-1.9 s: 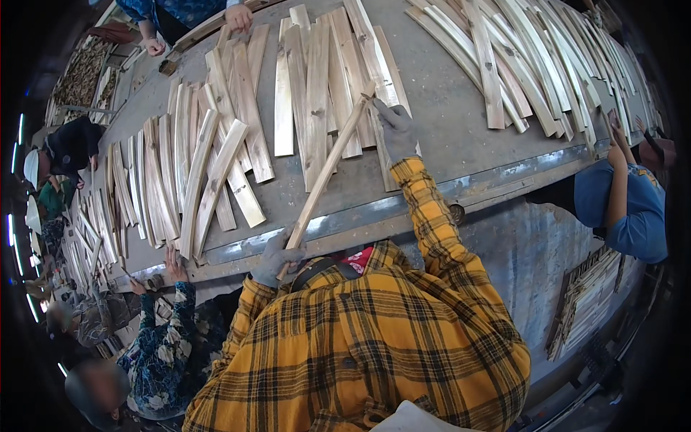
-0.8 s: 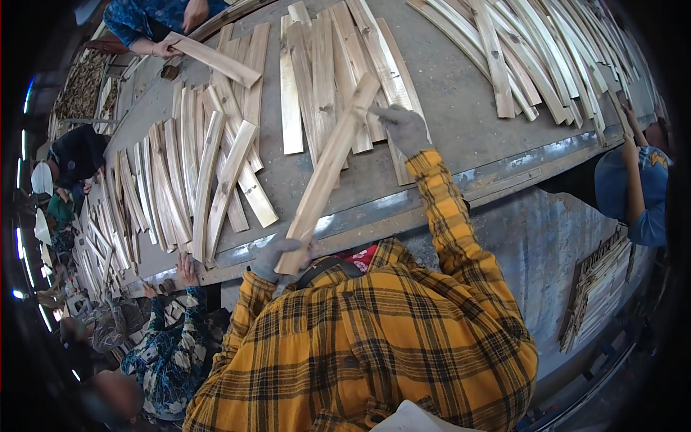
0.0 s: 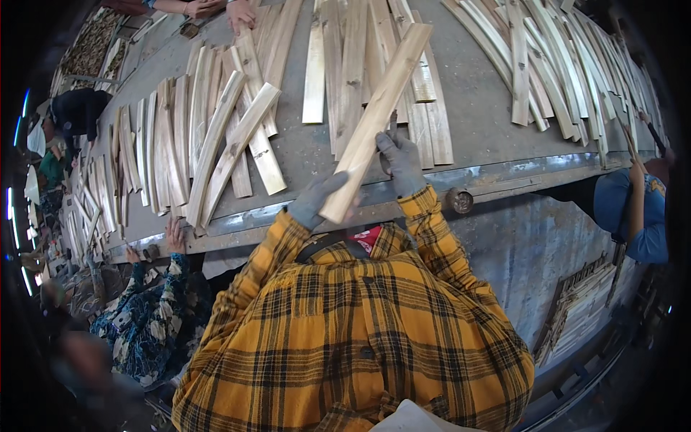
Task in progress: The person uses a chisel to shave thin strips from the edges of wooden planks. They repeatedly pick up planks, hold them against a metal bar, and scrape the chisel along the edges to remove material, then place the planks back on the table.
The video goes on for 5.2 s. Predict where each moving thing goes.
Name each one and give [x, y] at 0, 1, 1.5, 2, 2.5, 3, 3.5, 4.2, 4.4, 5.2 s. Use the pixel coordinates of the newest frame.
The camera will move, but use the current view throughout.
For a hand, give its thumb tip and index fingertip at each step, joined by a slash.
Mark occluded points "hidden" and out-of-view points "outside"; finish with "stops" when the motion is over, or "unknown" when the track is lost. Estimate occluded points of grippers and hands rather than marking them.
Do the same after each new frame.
small metal chisel: [393, 123] [471, 76] [460, 91] [447, 106] [434, 123] hidden hidden hidden [468, 147] hidden
pale wooden plank: [377, 121] [530, 40] stops
pale plank with small knot: [412, 45] [444, 31] [481, 43] [492, 28] [492, 28] [492, 28] [492, 28] [492, 28] [492, 28] hidden
tan wooden plank: hidden [452, 79] [452, 79] [452, 79] [413, 78] [497, 64] [498, 42] stops
curved pale wooden plank: hidden [436, 83] [436, 83] [436, 83] [436, 83] [436, 83] [430, 63] [443, 56] [433, 65] [496, 66]
bunch of wooden planks: [343, 67] [343, 67] [343, 67] [343, 67] [343, 67] [343, 67] [375, 47] [337, 51] [333, 56] [349, 62]
left hand: [348, 174]/[357, 178] [337, 121]/[308, 96] [324, 126]/[291, 103] [352, 119]/[328, 92] [426, 153]/[428, 149] [414, 145]/[402, 113] [410, 71]/[413, 61] [379, 72]/[379, 60] [372, 98]/[371, 79] [370, 119]/[353, 83]
right hand: [378, 136]/[378, 133] [458, 82]/[455, 82] [492, 109]/[492, 102] [442, 116]/[451, 112] [441, 113]/[432, 118] [497, 97]/[501, 93] [426, 137]/[450, 119] [472, 144]/[473, 122] [473, 153]/[473, 126] [506, 154]/[515, 136]

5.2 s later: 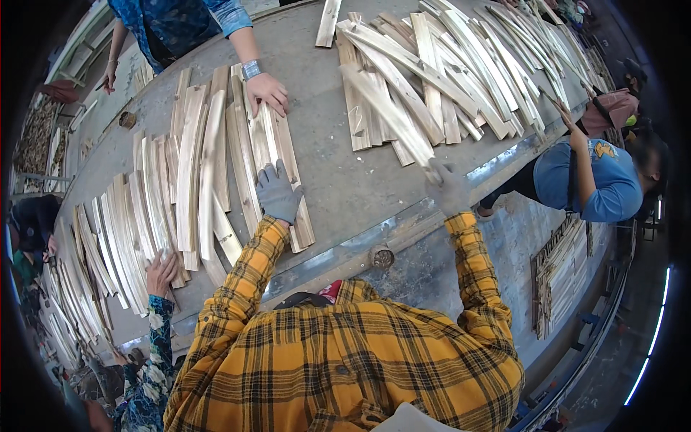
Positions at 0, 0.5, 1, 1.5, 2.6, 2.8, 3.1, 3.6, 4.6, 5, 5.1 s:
small metal chisel: hidden hidden hidden [272, 183] [279, 199] [304, 207] [348, 224] [302, 244] [289, 211] hidden hidden
bunch of wooden planks: [265, 151] [235, 167] [216, 177] [196, 183] [174, 215] stops
brown wooden plank: hidden hidden hidden hidden [221, 191] [224, 220] [238, 235] [222, 226] [305, 109] stops
cream wooden plank: hidden hidden hidden hidden [234, 178] [226, 189] [226, 189] [226, 189] [247, 198] [283, 189] [298, 178]
left hand: [300, 188]/[277, 160] [302, 210]/[275, 185] [241, 214]/[221, 210] [242, 209]/[218, 208] [265, 228]/[257, 226] [277, 238]/[276, 236] [309, 264]/[303, 256] [311, 275]/[289, 259] [295, 255]/[261, 242] [287, 249]/[261, 235] [268, 241]/[240, 229]
right hand: [429, 180]/[433, 160] [462, 101]/[471, 88] [259, 199]/[268, 179] [261, 197]/[273, 186] [272, 212]/[275, 211] [296, 228]/[296, 230] [336, 240]/[340, 242] [295, 259]/[305, 259] [283, 223]/[287, 227] [312, 217]/[313, 218] [329, 206]/[328, 208]

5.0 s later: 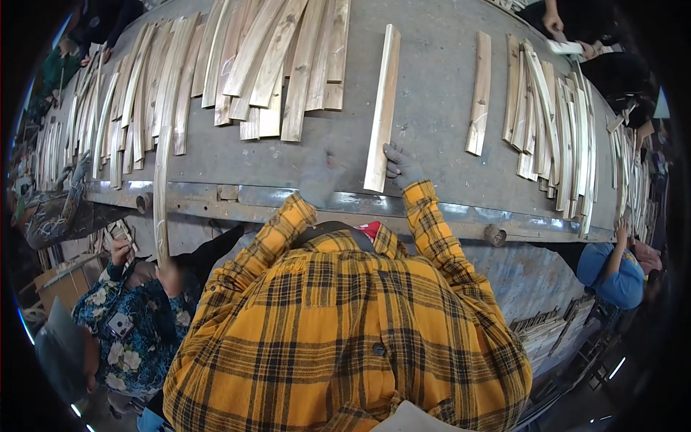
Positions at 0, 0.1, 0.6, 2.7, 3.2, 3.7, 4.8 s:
cream wooden plank: [383, 108] [403, 107] [514, 84] stops
curved wooden plank: hidden hidden [306, 56] [523, 131] stops
tan wooden plank: hidden hidden hidden [401, 122] [518, 108] [509, 118] [509, 118]
tan wooden plank: hidden hidden hidden [349, 33] [348, 17] [366, 101] [483, 106]
chalk-marked wooden plank: hidden hidden hidden [299, 45] [299, 45] [299, 45] [311, 35]
left hand: [347, 163]/[325, 135] [329, 143]/[306, 117] [309, 128]/[300, 105] [350, 150]/[358, 151] [357, 84]/[331, 59] [349, 174]/[364, 169] [323, 97]/[290, 73]
right hand: [385, 145]/[384, 147] [407, 146]/[403, 146] [452, 112]/[458, 108] [400, 120]/[397, 118] [463, 112]/[473, 104] [370, 120]/[350, 125] [463, 110]/[471, 107]

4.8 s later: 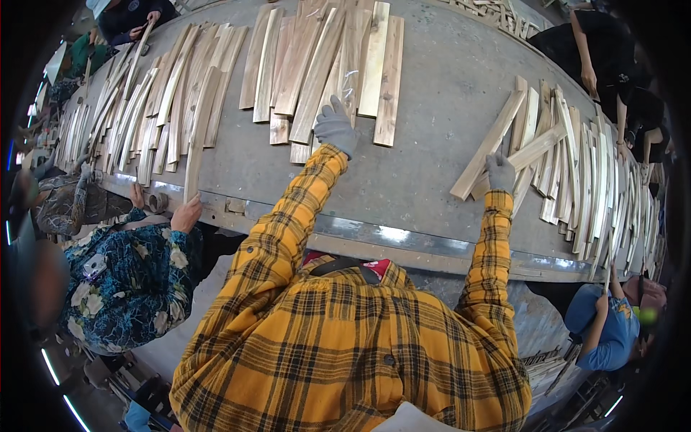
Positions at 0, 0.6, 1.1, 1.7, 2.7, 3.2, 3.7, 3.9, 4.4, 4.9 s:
small metal chisel: hidden hidden [453, 154] [411, 151] [392, 98] [420, 218] [431, 234] [399, 230] [408, 162] [409, 158]
chalk-marked wooden plank: [350, 70] [417, 125] [476, 109] [500, 140] stops
reddish-brown wooden plank: [390, 81] [390, 81] [401, 80] [397, 130] [516, 141] [516, 141] hidden hidden hidden hidden
cream plank with dark knot: [374, 59] [374, 59] [374, 59] [374, 59] [374, 59] [369, 120] [392, 130] stops
brown streaked wooden plank: hidden hidden hidden hidden hidden [416, 139] [422, 155] [414, 151] [357, 187] [361, 189]
left hand: [354, 132]/[327, 105] [402, 198]/[384, 167] [401, 153]/[384, 126] [374, 192]/[388, 192] [346, 123]/[327, 96] [343, 189]/[346, 186] [374, 184]/[362, 164] [407, 190]/[392, 171] [333, 230]/[335, 217] [335, 232]/[338, 215]
right hand: [482, 156]/[490, 153] [405, 163]/[412, 151] [444, 159]/[450, 151] [400, 153]/[390, 151] [385, 113]/[407, 99] [405, 214]/[407, 205] [406, 232]/[411, 224] [391, 228]/[399, 212] [411, 169]/[409, 152] [414, 174]/[408, 151]

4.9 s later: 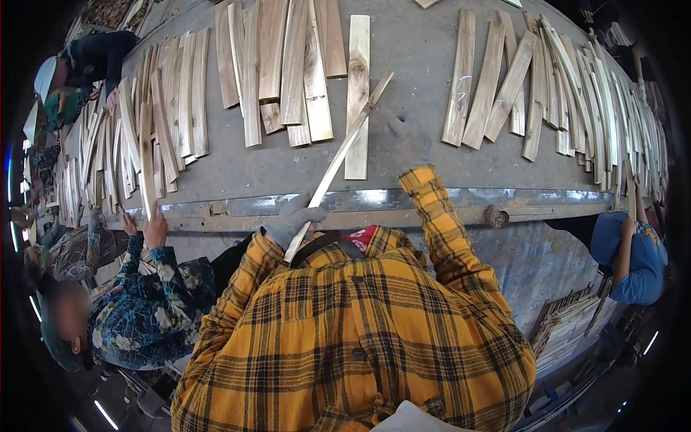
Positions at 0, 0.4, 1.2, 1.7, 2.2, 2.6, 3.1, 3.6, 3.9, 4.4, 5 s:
small metal chisel: [384, 117] [391, 122] [406, 147] [398, 143] [390, 140] [388, 141] [387, 133] [396, 134] [397, 131] [398, 126] [400, 119]
cream plank with dark knot: [357, 95] [357, 95] [357, 95] [357, 93] [357, 121] [362, 118] [343, 134] [382, 123] [442, 101] [502, 89] [483, 78]
brown streaked wooden plank: [335, 164] [337, 165] [387, 127] [507, 74] [495, 92] [495, 92] hidden hidden hidden hidden hidden
pale plank with small knot: hidden hidden [259, 72] [259, 72] [259, 72] [259, 72] [259, 72] [259, 72] [265, 60] [259, 83] [379, 95]
left hand: [322, 213]/[325, 194] [324, 212]/[325, 194] [370, 186]/[362, 153] [373, 151]/[345, 117] [345, 182]/[331, 142] [341, 178]/[333, 138] [312, 173]/[331, 176] [361, 167]/[369, 173] [320, 114]/[296, 96] [291, 148]/[296, 145] [323, 179]/[326, 162]
right hand: [395, 132]/[381, 110] [399, 133]/[388, 112] [388, 149]/[402, 135] [474, 98]/[486, 87] [385, 150]/[374, 135] [383, 152]/[372, 138] [387, 140]/[383, 146] [379, 135]/[382, 134] [453, 123]/[451, 119] [491, 96]/[495, 91] [383, 123]/[386, 114]

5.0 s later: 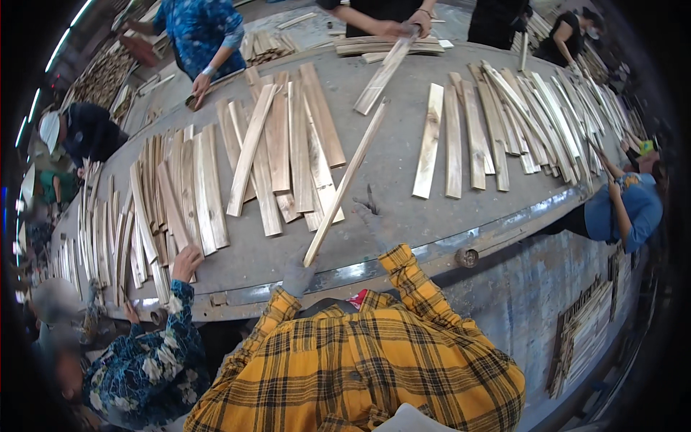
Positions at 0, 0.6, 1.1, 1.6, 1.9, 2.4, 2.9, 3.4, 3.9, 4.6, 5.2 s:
small metal chisel: [370, 199] [457, 217] [473, 239] [489, 261] [462, 266] [458, 268] [413, 239] [380, 217] [364, 213] [356, 190] [348, 169]
pale plank with small knot: [345, 184] [371, 199] [424, 137] [424, 137] [424, 137] [424, 137] hidden hidden hidden hidden hidden
pale wooden plank: [252, 149] [252, 149] [252, 149] [258, 142] [310, 174] [350, 216] [336, 223] [320, 219] [346, 205] [460, 124] [462, 131]
tan wooden plank: hidden hidden hidden hidden hidden hidden [265, 170] [265, 170] [265, 170] [263, 142] [295, 186]
cream wooden plank: [323, 167] [323, 167] [323, 167] [323, 167] [323, 167] [323, 167] [323, 167] [323, 167] [323, 167] [323, 167] [332, 133]
left hand: [314, 262]/[315, 247] [342, 258]/[337, 236] [358, 179]/[348, 164] [254, 200]/[239, 191] [286, 245]/[275, 225] [313, 272]/[303, 250] [309, 262]/[318, 267] [285, 257]/[307, 252] [314, 243]/[337, 243] [301, 166]/[282, 153] [302, 239]/[304, 212]
right hand: [356, 205]/[358, 197] [454, 225]/[455, 216] [483, 253]/[497, 247] [491, 276]/[492, 261] [471, 271]/[470, 268] [466, 270]/[467, 266] [418, 248]/[417, 249] [381, 224]/[379, 226] [346, 223]/[352, 210] [430, 150]/[440, 138] [333, 193]/[347, 171]

